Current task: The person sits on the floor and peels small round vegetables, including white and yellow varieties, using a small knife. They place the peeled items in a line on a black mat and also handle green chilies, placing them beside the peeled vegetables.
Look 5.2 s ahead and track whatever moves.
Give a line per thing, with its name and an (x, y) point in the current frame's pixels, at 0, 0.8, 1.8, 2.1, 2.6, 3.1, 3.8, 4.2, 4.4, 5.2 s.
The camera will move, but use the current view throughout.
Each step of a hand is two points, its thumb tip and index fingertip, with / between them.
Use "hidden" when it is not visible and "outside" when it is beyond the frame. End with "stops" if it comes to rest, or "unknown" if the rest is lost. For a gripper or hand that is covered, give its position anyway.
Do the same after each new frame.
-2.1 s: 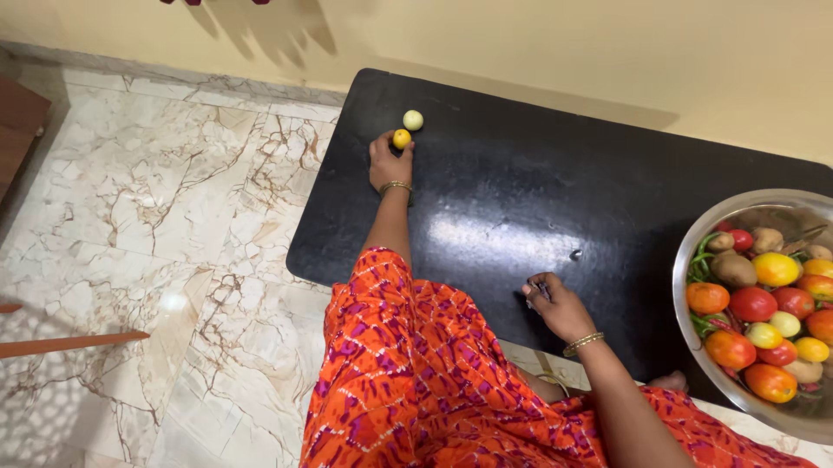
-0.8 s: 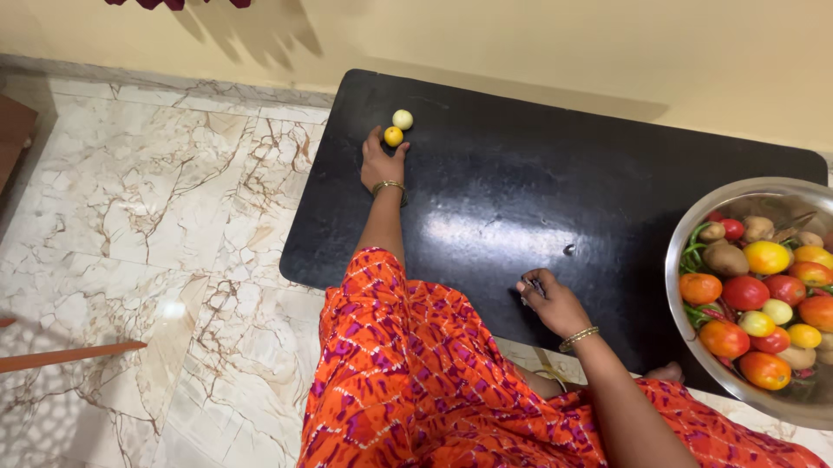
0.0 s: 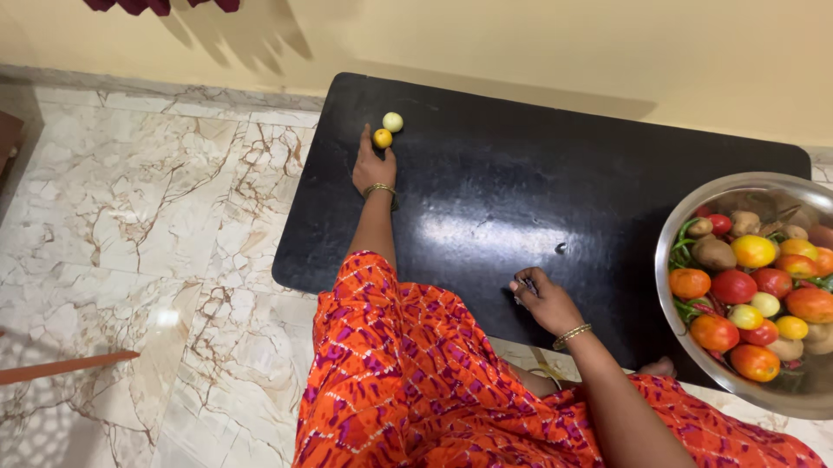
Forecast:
small orange-and-cream round vegetable: (746, 317) (746, 317) (760, 298) (748, 292) (722, 250) (565, 283) (545, 281) (541, 279) (540, 277) (546, 267)
small grey cloth: (525, 285) (535, 278) hidden hidden hidden hidden (563, 288) (543, 281) (548, 276) (570, 266)
left hand: (389, 150)/(364, 123) (398, 165)/(364, 133) (514, 262)/(515, 229) (530, 276)/(535, 244) (556, 295)/(567, 268) (572, 309)/(571, 276) (547, 297)/(542, 270) (535, 296)/(537, 275) (542, 298)/(539, 274) (545, 282)/(545, 260)
right hand: (512, 285)/(520, 280) (515, 289)/(536, 268) (743, 296)/(786, 301) (731, 290)/(781, 297) (746, 256)/(724, 258) (579, 275)/(569, 277) (592, 262)/(560, 254) (528, 277)/(532, 271) (536, 272)/(537, 273) (565, 254)/(557, 253)

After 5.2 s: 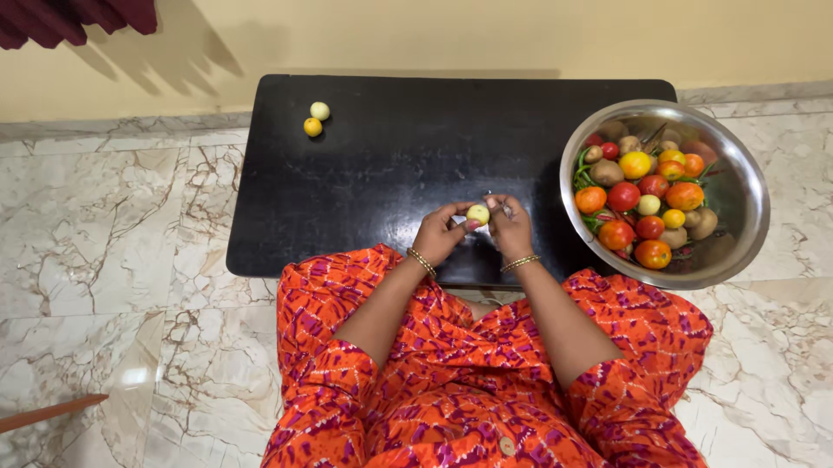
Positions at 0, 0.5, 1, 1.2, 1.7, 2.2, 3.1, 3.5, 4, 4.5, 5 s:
small orange-and-cream round vegetable: (478, 214) (461, 224) (472, 229) (473, 224) (473, 227) (477, 232) (470, 232) (475, 228) (477, 223) (465, 215) (476, 215)
small grey cloth: (498, 211) (471, 228) (480, 236) (477, 240) (483, 245) (482, 240) (482, 225) (481, 243) (489, 248) (476, 233) (480, 246)
left hand: (476, 224)/(475, 206) (454, 205)/(462, 223) (470, 221)/(466, 237) (476, 227)/(462, 237) (467, 221)/(472, 240) (477, 230)/(463, 231) (463, 224)/(462, 230) (475, 233)/(464, 233) (475, 235)/(468, 218) (469, 234)/(461, 208) (467, 230)/(466, 206)
right hand: (492, 200)/(487, 202) (449, 238)/(459, 195) (475, 204)/(472, 221) (480, 203)/(472, 223) (479, 206)/(467, 216) (482, 205)/(471, 219) (469, 214)/(466, 218) (483, 206)/(473, 224) (491, 201)/(474, 212) (471, 208)/(464, 216) (466, 212)/(463, 206)

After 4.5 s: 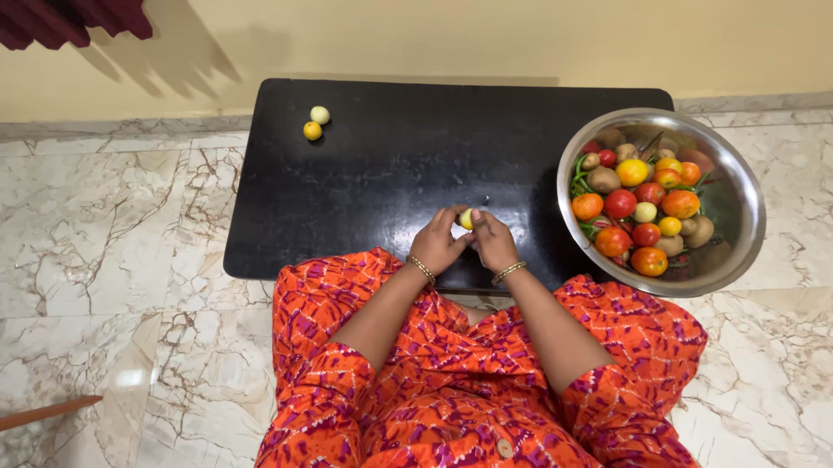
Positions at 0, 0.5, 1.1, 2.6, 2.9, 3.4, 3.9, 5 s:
small orange-and-cream round vegetable: (467, 218) (479, 219) (469, 215) (307, 151) (310, 152) (311, 150) (311, 147) (311, 141)
left hand: (472, 237)/(463, 211) (469, 233)/(469, 210) (469, 230)/(465, 205) (316, 157)/(298, 141) (321, 156)/(297, 143) (323, 154)/(297, 145) (319, 153)/(299, 143) (326, 154)/(284, 136)
right hand: (474, 212)/(467, 219) (469, 215)/(466, 210) (481, 207)/(468, 211) (465, 225)/(463, 225) stops

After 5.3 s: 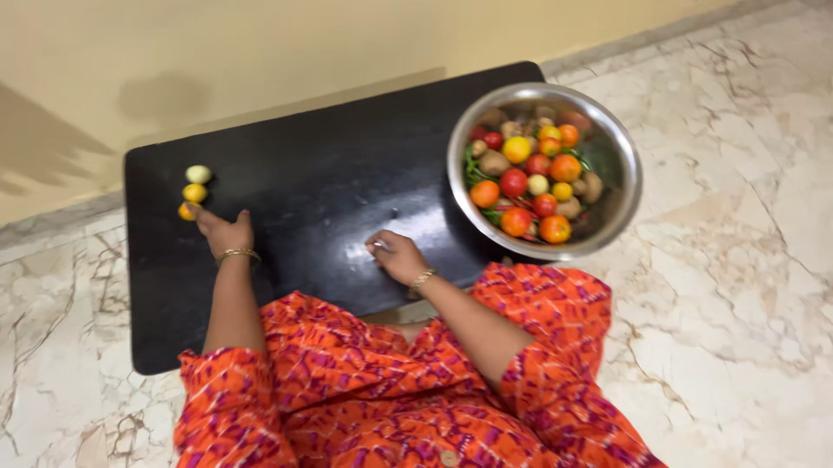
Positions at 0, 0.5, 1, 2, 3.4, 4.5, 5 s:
small pale yellow round vegetable: (538, 185) (538, 185) (545, 183) (563, 179) (391, 251) (397, 249) (389, 253)
small grey cloth: (381, 244) (394, 232) (401, 228) hidden (408, 253) (408, 260) (408, 267)
left hand: (245, 210)/(179, 200) (534, 210)/(544, 168) (551, 190)/(567, 160) (566, 194)/(557, 166) (395, 262)/(382, 244) (396, 263)/(388, 240) (395, 261)/(382, 245)
right hand: (369, 249)/(369, 246) (381, 233)/(380, 231) (387, 228)/(383, 225) (376, 265)/(371, 258) (397, 233)/(395, 221) (405, 226)/(394, 243) (388, 241)/(387, 243)

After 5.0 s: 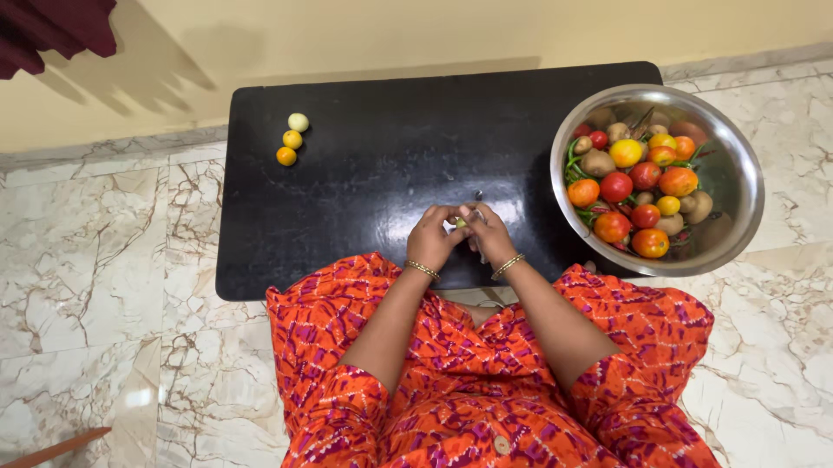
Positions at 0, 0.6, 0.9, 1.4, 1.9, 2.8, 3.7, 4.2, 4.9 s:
left hand: (469, 230)/(458, 213) (474, 233)/(468, 210) (472, 231)/(466, 210) (469, 229)/(465, 205) (470, 231)/(464, 208) (451, 224)/(456, 213) (472, 234)/(455, 222) (472, 236)/(456, 232) (449, 214)/(456, 223)
right hand: (465, 209)/(460, 212) (482, 200)/(464, 211) (480, 200)/(464, 211) (478, 200)/(467, 209) (466, 209)/(465, 213) (475, 204)/(470, 215) (465, 208)/(459, 221) stops

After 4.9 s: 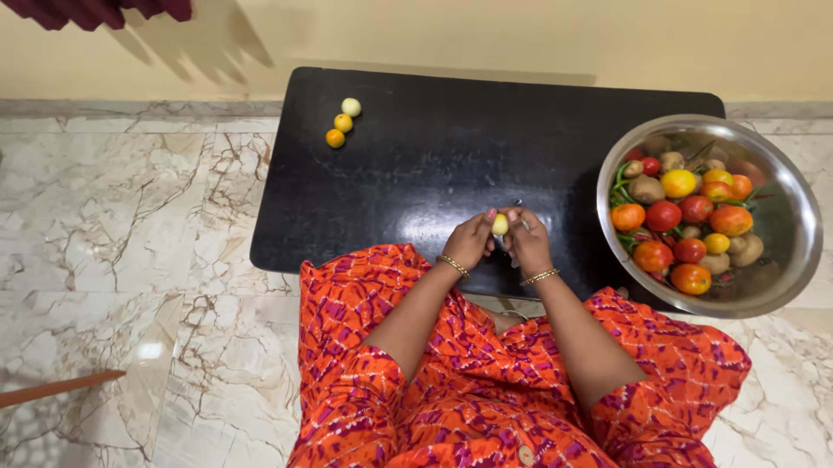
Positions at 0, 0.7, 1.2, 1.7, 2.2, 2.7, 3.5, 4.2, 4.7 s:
small pale yellow round vegetable: (500, 224) (497, 221) (392, 127) (325, 158) (336, 156) stops
small grey cloth: (509, 243) (503, 244) (519, 220) (516, 228) (518, 231) (515, 231) (514, 231) (510, 237) (508, 236)
left hand: (492, 214)/(496, 223) (506, 231)/(494, 216) (396, 138)/(376, 118) (332, 161)/(320, 156) (339, 160)/(326, 153) (337, 156)/(328, 153) (313, 117)/(321, 110) (325, 98)/(347, 95) (328, 97)/(353, 98)
right hand: (510, 213)/(499, 216) (513, 207)/(491, 216) (507, 210)/(497, 216) (500, 224)/(495, 227) (501, 228)/(497, 230) (499, 227)/(496, 230) (499, 229)/(496, 233) (493, 233)/(490, 238) (492, 233)/(488, 237)

